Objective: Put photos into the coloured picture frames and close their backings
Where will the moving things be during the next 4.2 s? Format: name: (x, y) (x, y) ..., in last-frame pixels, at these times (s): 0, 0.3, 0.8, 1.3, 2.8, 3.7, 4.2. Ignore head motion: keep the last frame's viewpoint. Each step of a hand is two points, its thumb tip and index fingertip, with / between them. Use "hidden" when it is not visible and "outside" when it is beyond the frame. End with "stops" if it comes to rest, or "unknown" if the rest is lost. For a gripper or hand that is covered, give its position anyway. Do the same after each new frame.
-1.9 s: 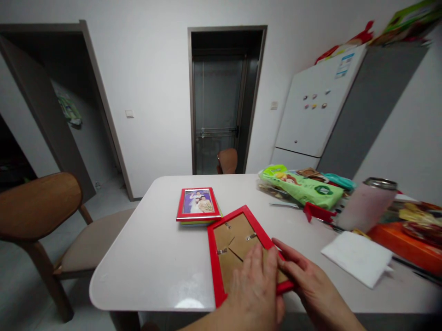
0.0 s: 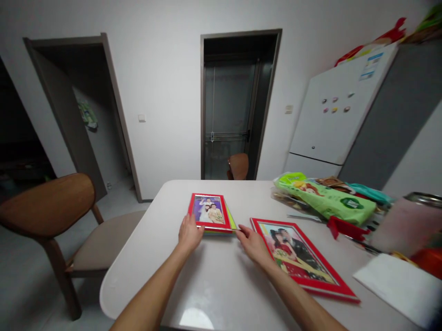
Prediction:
red picture frame for purple wedding photo: (210, 211) (212, 217) (217, 256) (217, 287) (213, 283) stops
left hand: (203, 227)/(200, 214) (209, 244)/(208, 233) (215, 238)/(213, 224) unknown
right hand: (238, 230)/(237, 227) (233, 224)/(232, 228) (249, 307)/(239, 274) outside/(188, 322) (207, 249)/(204, 245) (223, 317)/(214, 315) (221, 288)/(212, 271)

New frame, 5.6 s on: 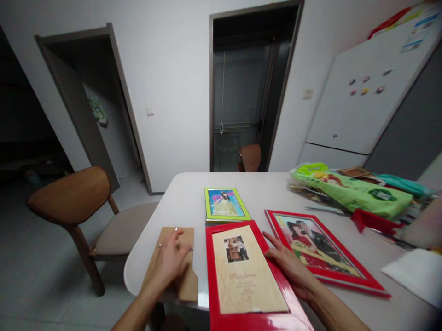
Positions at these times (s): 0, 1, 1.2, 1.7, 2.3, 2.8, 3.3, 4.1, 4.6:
purple wedding photo with cream backing paper: (244, 268) (211, 268) (211, 268) (211, 267) (216, 245) (256, 269) (254, 268) (248, 269) (247, 268)
left hand: (188, 245)/(185, 233) (187, 263)/(187, 240) (188, 263)/(190, 244) (204, 322)/(218, 275) (207, 259)/(208, 241) (235, 308)/(236, 271) (238, 312)/(241, 278) (252, 320)/(250, 292) (168, 310)/(171, 267)
right hand: (262, 253)/(262, 232) (269, 253)/(267, 246) (268, 253)/(266, 248) (236, 256)/(235, 243) (237, 245)/(231, 240) (263, 247)/(251, 238) (259, 245)/(251, 234) (249, 245)/(253, 239) (194, 273)/(194, 258)

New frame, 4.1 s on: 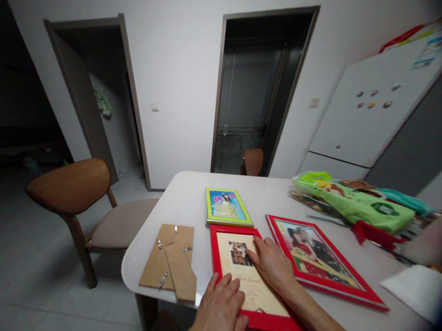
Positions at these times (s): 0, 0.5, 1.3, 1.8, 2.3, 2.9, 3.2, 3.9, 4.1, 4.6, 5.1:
brown backing board of red frame: (170, 257) (171, 261) (243, 271) (244, 267) (243, 268) (242, 269) (243, 271) (241, 268) (241, 269) (241, 266) (246, 270)
purple wedding photo with cream backing paper: (247, 271) (320, 251) stops
left hand: (250, 323)/(249, 294) (164, 307)/(169, 264) (239, 323)/(232, 274) (247, 317)/(238, 278) outside/(234, 276) outside/(235, 281) outside/(234, 284) outside/(235, 291) outside/(235, 292) outside/(233, 299) outside/(254, 302)
right hand: (249, 248)/(253, 242) (193, 272)/(194, 257) (271, 298)/(258, 267) (266, 285)/(258, 271) (262, 263)/(257, 260) (233, 231)/(234, 235) (230, 238)/(228, 238) (227, 259)/(218, 261) (227, 260)/(219, 262) (266, 310)/(247, 311) (291, 272)/(282, 257)

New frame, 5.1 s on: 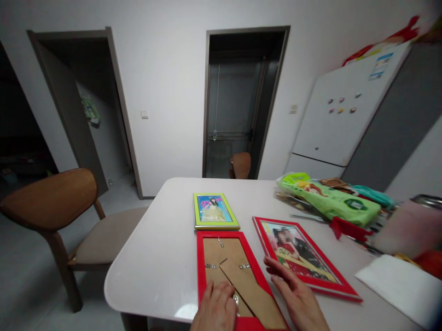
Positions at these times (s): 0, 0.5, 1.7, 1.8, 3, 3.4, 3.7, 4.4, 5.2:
red picture frame for purple wedding photo: (233, 276) (276, 251) (302, 252) stops
lime green picture frame: (214, 211) (214, 211) (215, 211) (216, 214) (226, 286) (223, 282) (225, 282) (224, 282) (221, 281)
left hand: outside/(240, 307) (298, 315)/(266, 264) (207, 236)/(209, 222) (208, 240)/(211, 228) (197, 277)/(194, 249) (194, 273)/(188, 249) (195, 280)/(191, 250) stops
right hand: (273, 273)/(266, 259) (267, 275)/(254, 250) (245, 227)/(245, 220) (241, 226)/(241, 220) (198, 330)/(189, 320) (219, 304)/(208, 285) (238, 263)/(234, 265) (212, 243)/(210, 246) (199, 269)/(199, 270)

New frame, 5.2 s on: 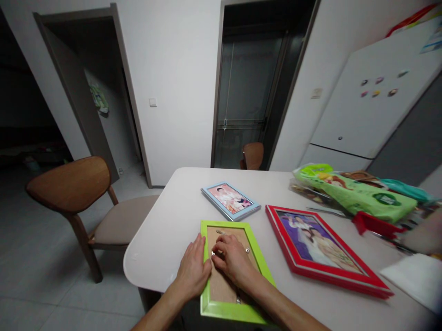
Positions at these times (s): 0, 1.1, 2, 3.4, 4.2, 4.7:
lime green picture frame: (234, 268) (235, 267) (245, 270) stops
brown backing board of green frame: (233, 265) (234, 265) (174, 252) (167, 250) stops
blue photo of woman in gown with cream backing paper: hidden hidden (243, 266) (205, 259) (205, 246) (249, 261)
left hand: (207, 262)/(204, 238) (208, 258)/(203, 238) (164, 237)/(161, 230) (182, 253)/(185, 235) (199, 272)/(208, 248) (218, 262)/(210, 241)
right hand: (213, 255)/(213, 255) (242, 273)/(233, 260) (263, 253)/(261, 234) (261, 251)/(259, 237) (224, 237)/(218, 231) (260, 243)/(252, 232)

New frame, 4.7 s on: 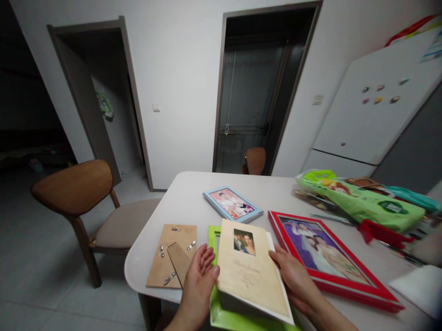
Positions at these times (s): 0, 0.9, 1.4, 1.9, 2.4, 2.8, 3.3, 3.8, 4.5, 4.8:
lime green picture frame: (247, 278) (246, 275) (244, 273) (244, 273) (244, 273) (244, 273) (245, 270) (246, 271) (245, 273) (239, 268)
brown backing board of green frame: (173, 257) (173, 257) (175, 256) (239, 270) (241, 268) (242, 269) (242, 269) (243, 269) (242, 273) (237, 267)
left hand: (220, 268)/(213, 247) (214, 306)/(218, 271) (153, 297)/(166, 265) (232, 319)/(228, 277) (240, 311)/(235, 281) outside/(232, 281) outside/(233, 288) outside/(233, 293) outside/(230, 299) outside/(225, 302)
right hand: (263, 250)/(255, 239) (255, 254)/(257, 248) (183, 288)/(181, 257) (266, 303)/(250, 275) (262, 283)/(252, 267) (260, 262)/(255, 263) (234, 268)/(224, 265) (232, 253)/(225, 248) (231, 232)/(231, 235) (255, 308)/(240, 308)

